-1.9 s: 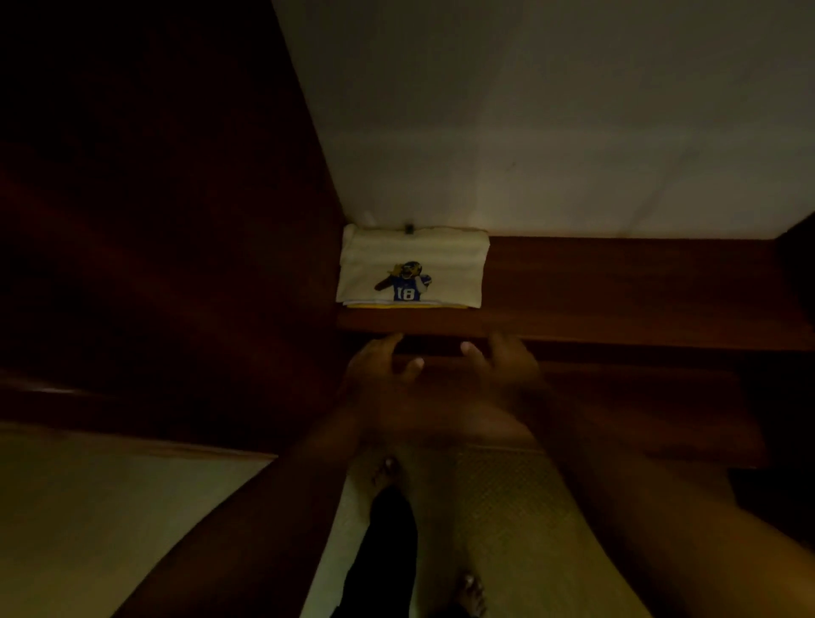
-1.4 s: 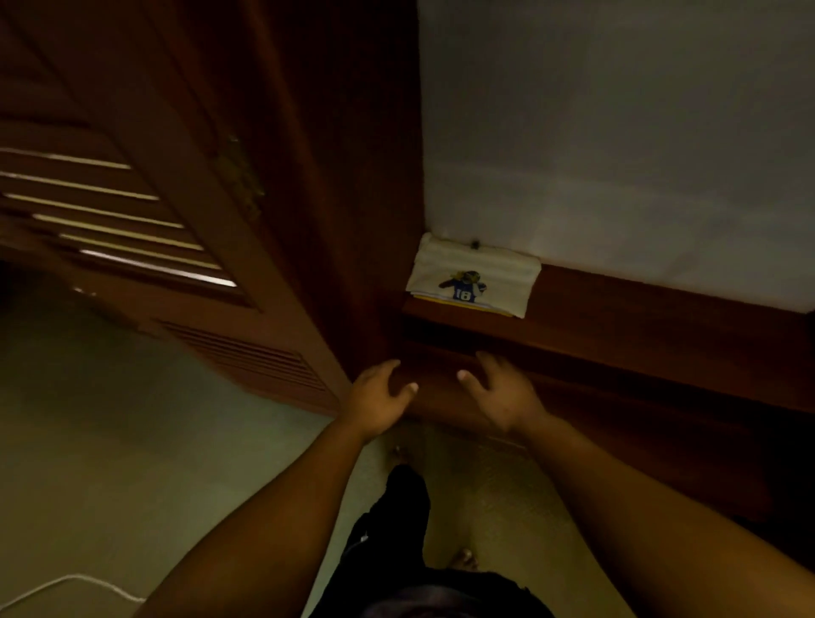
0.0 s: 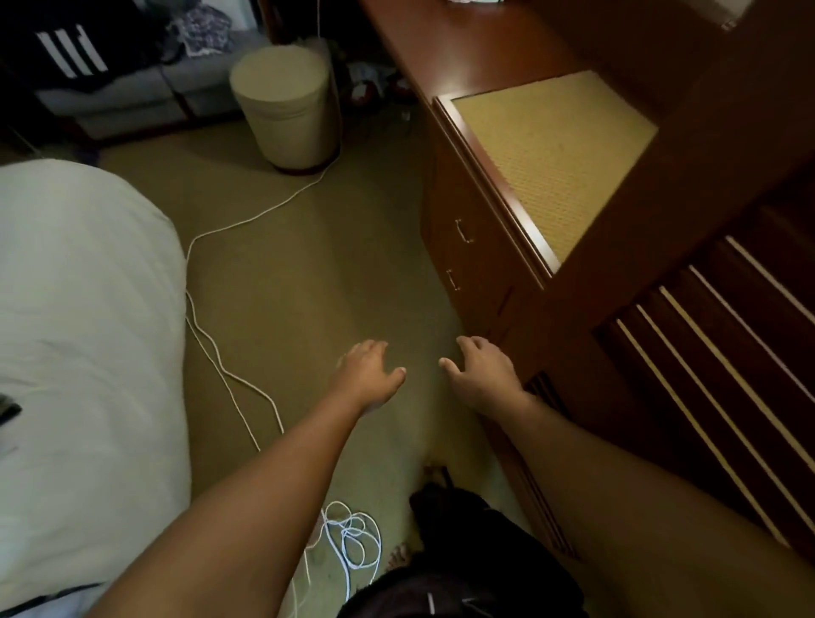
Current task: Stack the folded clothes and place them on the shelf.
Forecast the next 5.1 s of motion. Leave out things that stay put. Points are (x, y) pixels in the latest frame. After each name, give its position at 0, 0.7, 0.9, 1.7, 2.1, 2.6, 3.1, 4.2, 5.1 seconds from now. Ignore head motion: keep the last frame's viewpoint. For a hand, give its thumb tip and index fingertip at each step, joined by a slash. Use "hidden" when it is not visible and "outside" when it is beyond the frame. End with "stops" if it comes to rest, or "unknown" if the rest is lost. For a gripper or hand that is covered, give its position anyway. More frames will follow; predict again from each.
stack of folded shirts with Malaysian flag jersey on top: (475, 1) (475, 1) (475, 1) (475, 1) (475, 1) (475, 1) (475, 1) (468, 5) (436, 20)
left hand: (403, 365)/(381, 340) (362, 189)/(350, 178) (347, 144)/(338, 135) (382, 25)/(378, 22) outside outside outside outside outside
right hand: (441, 356)/(459, 336) (395, 182)/(410, 174) (380, 132)/(397, 127) (401, 19)/(416, 24) outside outside outside outside outside

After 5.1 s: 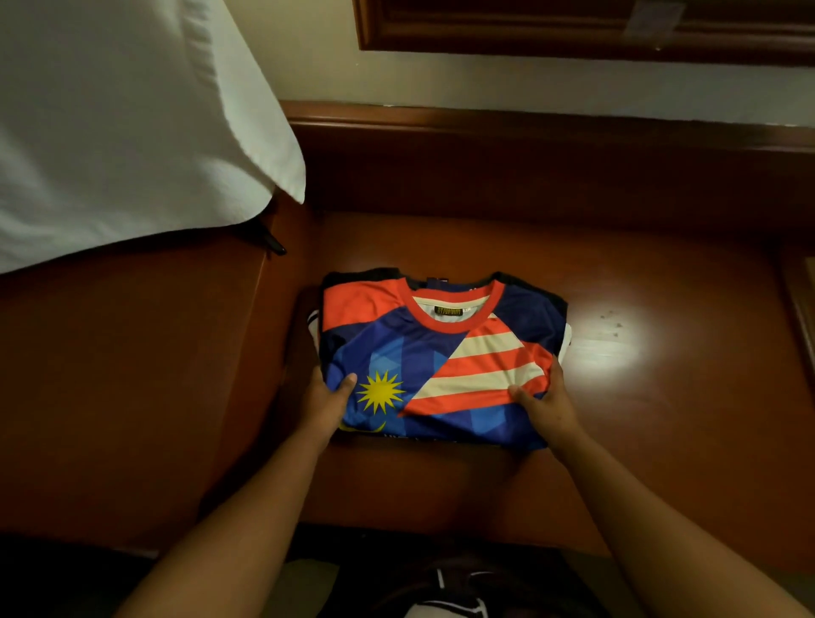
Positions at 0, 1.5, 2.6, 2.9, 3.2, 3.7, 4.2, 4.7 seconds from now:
stack of folded shirts with Malaysian flag jersey on top: (441, 359) (438, 373) (440, 378) (450, 383) (481, 377) (572, 399) (786, 545) outside
left hand: (354, 379)/(337, 372) (353, 381)/(342, 329) (355, 379)/(346, 333) (356, 367)/(352, 320) (379, 351)/(381, 303) (465, 350)/(480, 302) (656, 454)/(690, 402) outside
right hand: (511, 385)/(540, 354) (505, 385)/(530, 343) (517, 390)/(535, 342) (539, 394)/(556, 342) (579, 397)/(602, 343) (682, 445)/(727, 391) outside outside

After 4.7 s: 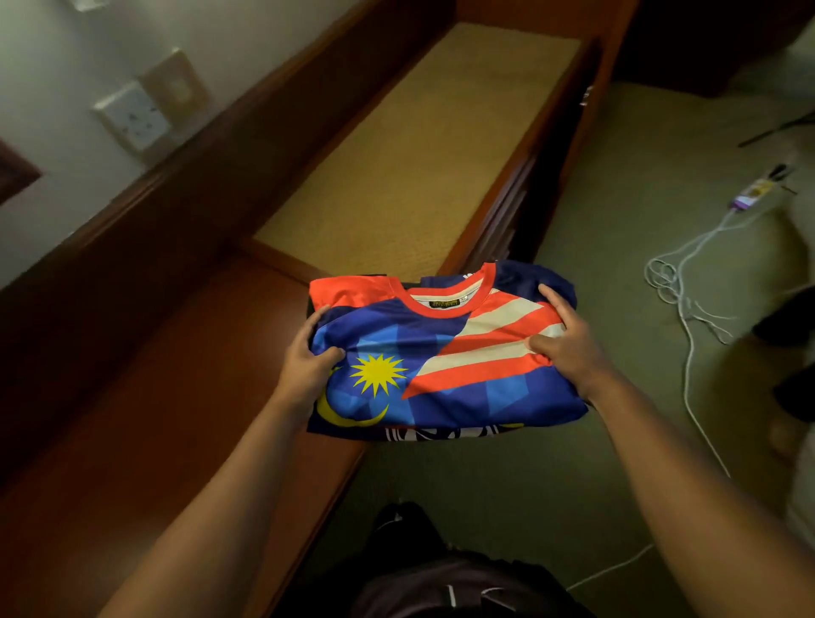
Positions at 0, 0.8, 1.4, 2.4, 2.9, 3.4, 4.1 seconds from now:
stack of folded shirts with Malaysian flag jersey on top: (443, 353) (613, 246) (746, 179) (783, 70) (807, 22) outside outside
left hand: (346, 357)/(335, 311) (527, 218)/(537, 185) (654, 157)/(659, 129) (705, 62)/(711, 37) (735, 19)/outside outside outside
right hand: (533, 342)/(538, 286) (697, 261)/(733, 223) outside outside outside outside outside

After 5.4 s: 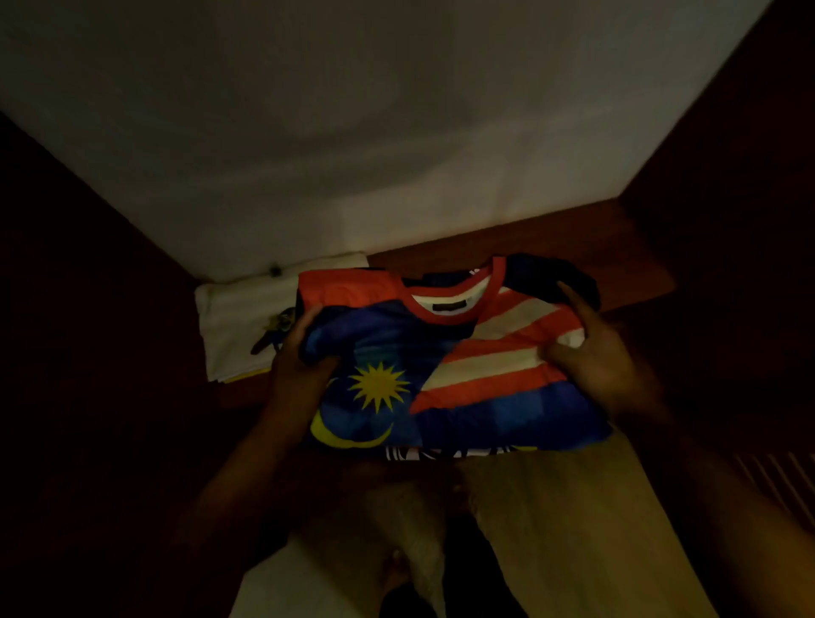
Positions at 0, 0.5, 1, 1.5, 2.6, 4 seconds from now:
stack of folded shirts with Malaysian flag jersey on top: (450, 359) (434, 290) (434, 285) (434, 282) (432, 285) (442, 283)
left hand: (338, 354)/(320, 302) (361, 297)/(344, 268) unknown
right hand: (541, 341)/(559, 278) (489, 267)/(496, 225) unknown

